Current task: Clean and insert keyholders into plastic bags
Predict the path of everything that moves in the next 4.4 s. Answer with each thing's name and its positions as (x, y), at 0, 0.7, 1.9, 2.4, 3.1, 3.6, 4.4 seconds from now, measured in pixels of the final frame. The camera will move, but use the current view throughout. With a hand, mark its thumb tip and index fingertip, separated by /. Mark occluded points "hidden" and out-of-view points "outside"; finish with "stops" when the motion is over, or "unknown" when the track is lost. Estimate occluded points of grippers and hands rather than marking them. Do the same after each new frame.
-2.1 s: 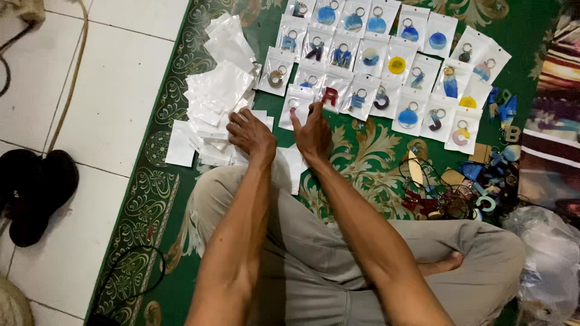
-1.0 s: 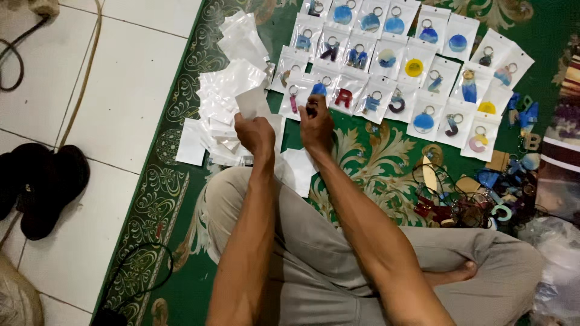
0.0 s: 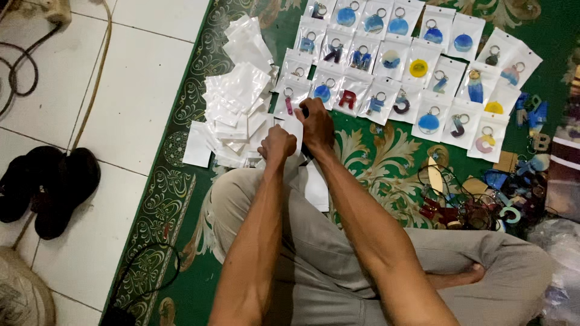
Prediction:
bag with pink keychain: (290, 99) (289, 100) (305, 108) stops
white plastic zip bag: (290, 133) (291, 129) (407, 181) (406, 175) (406, 158) (416, 153) (398, 163)
left hand: (287, 136)/(280, 130) (286, 137)/(275, 136) (397, 169)/(415, 172) (401, 171)/(399, 167) (394, 159)/(400, 165) (409, 158)/(389, 162) (414, 163)/(387, 156)
right hand: (293, 110)/(301, 107) (306, 108)/(302, 100) (431, 173)/(425, 169) (427, 173)/(424, 173) (424, 168)/(422, 170) (412, 177)/(418, 180) (413, 175)/(416, 173)

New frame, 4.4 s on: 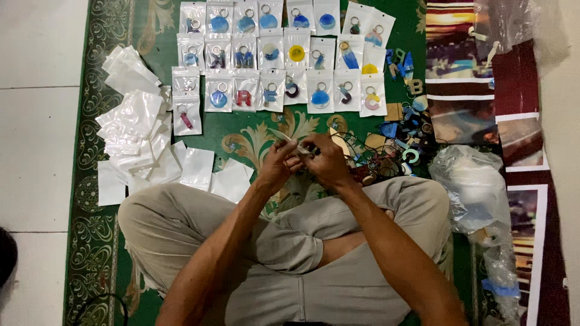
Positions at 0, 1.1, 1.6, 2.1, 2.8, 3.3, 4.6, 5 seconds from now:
white plastic zip bag: (288, 141) (296, 146) (293, 146) (292, 146) (273, 145) (273, 149) (276, 161) (276, 160)
left hand: (298, 137)/(287, 139) (309, 147)/(282, 130) (315, 150)/(283, 137) (303, 145)/(278, 133) (282, 146)/(265, 129) (283, 149)/(267, 131) (294, 151)/(282, 134) (285, 146)/(275, 133)
right hand: (301, 148)/(302, 145) (299, 151)/(297, 141) (306, 145)/(298, 137) (301, 146)/(299, 141) (366, 122)/(369, 122) (396, 135)/(398, 135) (309, 151)/(304, 157) (306, 155)/(302, 157)

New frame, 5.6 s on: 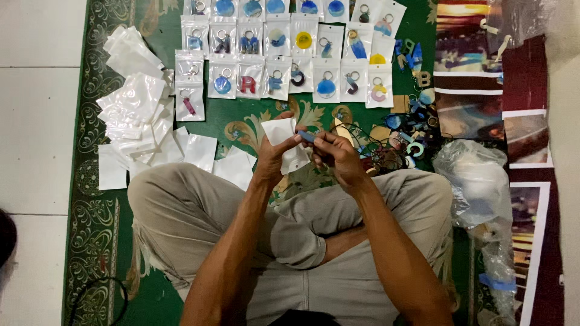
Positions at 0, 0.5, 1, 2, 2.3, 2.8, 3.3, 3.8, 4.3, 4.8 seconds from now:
blue bar keychain: (306, 137) (310, 135) (311, 134) (302, 127) (298, 125) (292, 123) (292, 124) (295, 127) (295, 129) (302, 131)
left hand: (302, 138)/(290, 112) (302, 131)/(292, 113) (300, 129)/(295, 116) (292, 124)/(281, 110) (286, 123)/(276, 110) (282, 122)/(270, 111) (282, 123)/(270, 110) (286, 127)/(273, 112) (291, 131)/(275, 113) (295, 131)/(280, 113)
right hand: (315, 138)/(313, 145) (321, 129)/(311, 147) (325, 128)/(317, 149) (317, 135)/(315, 136) (320, 133)/(318, 135) (325, 131)/(318, 131) (329, 128)/(321, 130) (327, 125)/(324, 135) (323, 130)/(318, 130) (313, 137)/(310, 138)

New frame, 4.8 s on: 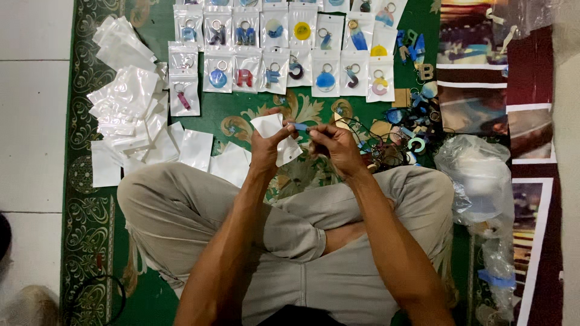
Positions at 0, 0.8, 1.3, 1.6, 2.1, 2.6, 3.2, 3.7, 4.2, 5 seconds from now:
white plastic zip bag: (275, 138) (277, 138) (274, 137) (277, 138) (271, 140) (267, 142) (276, 136) (286, 123) (279, 125) (277, 128)
blue bar keychain: (301, 127) (301, 127) (299, 124) (304, 128) (300, 142) (290, 153) (294, 148) (298, 144) (291, 147) (290, 145)
left hand: (294, 127)/(278, 108) (292, 125)/(279, 107) (289, 124)/(274, 107) (295, 127)/(280, 109) (259, 110)/(260, 113) (248, 111)/(249, 131) (267, 111)/(255, 117) (298, 128)/(299, 110) (291, 122)/(295, 111) (285, 118)/(293, 114)
right hand: (312, 133)/(309, 134) (319, 124)/(311, 127) (321, 129)/(314, 122) (312, 132)/(308, 124) (300, 148)/(300, 137) (291, 157)/(289, 146) (301, 142)/(295, 139) (302, 138)/(305, 144) (294, 141)/(301, 152) (291, 145)/(296, 149)

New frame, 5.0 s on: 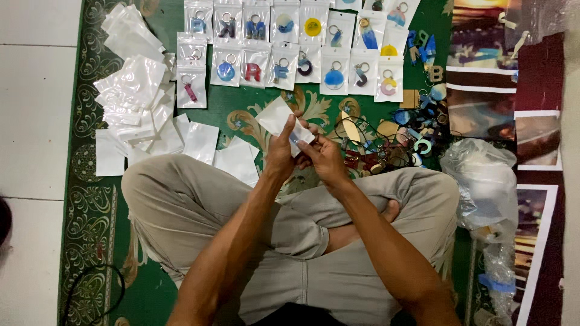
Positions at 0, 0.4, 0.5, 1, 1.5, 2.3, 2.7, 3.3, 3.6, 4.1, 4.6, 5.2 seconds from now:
white plastic zip bag: (285, 125) (292, 127) (285, 126) (281, 125) (290, 126) (295, 128) (297, 126) (291, 122) (292, 122) (314, 131) (311, 145) (310, 145)
blue bar keychain: (297, 142) (293, 127) (285, 126) (282, 125) (290, 128) (290, 127) (292, 122) (285, 118) (286, 120) (312, 134) (308, 152) (309, 152)
left hand: (293, 114)/(301, 111) (303, 121)/(309, 115) (294, 119)/(302, 112) (290, 117)/(298, 111) (300, 119)/(308, 116) (306, 116)/(311, 127) (306, 126)/(315, 114) (303, 115)/(310, 119) (303, 124)/(308, 108) (309, 128)/(305, 115) (309, 122)/(309, 126) (314, 125)/(311, 130)
right hand: (298, 142)/(302, 146) (303, 137)/(306, 145) (300, 137)/(303, 146) (305, 143)/(311, 140) (303, 139)/(315, 137) (305, 136)/(316, 136) (307, 134)/(317, 135) (310, 130)/(312, 130) (307, 130)/(308, 135) (332, 121)/(332, 125) (320, 129)/(321, 135) (315, 124)/(316, 132)

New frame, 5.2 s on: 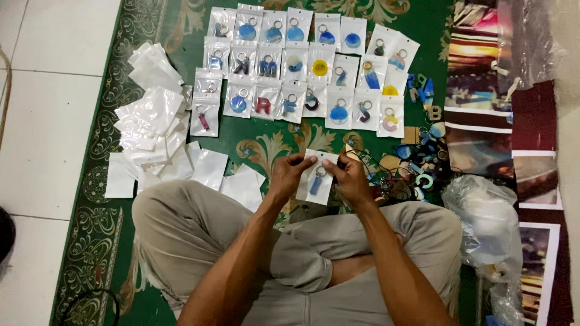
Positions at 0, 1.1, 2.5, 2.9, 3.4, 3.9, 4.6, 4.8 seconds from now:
white plastic zip bag: (316, 177) (319, 175) (238, 133) (236, 128) stops
blue bar keychain: (315, 185) (319, 183) (237, 136) (234, 132) stops
white plastic zip bag: (210, 168) (210, 168) (210, 168) (214, 164) (218, 158) (271, 154) (311, 159) (316, 161)
left hand: (320, 158)/(317, 163) (318, 156)/(317, 161) (217, 171)/(216, 157) (227, 159)/(222, 148) (216, 151)/(216, 149) (261, 157)/(264, 157) (320, 160)/(305, 153) (324, 162)/(311, 166)
right hand: (321, 158)/(322, 165) (321, 157)/(330, 170) (244, 125)/(247, 124) (241, 118)/(247, 115) (251, 130)/(258, 132) (309, 138)/(297, 159) (323, 166)/(327, 162) (336, 159)/(333, 161)

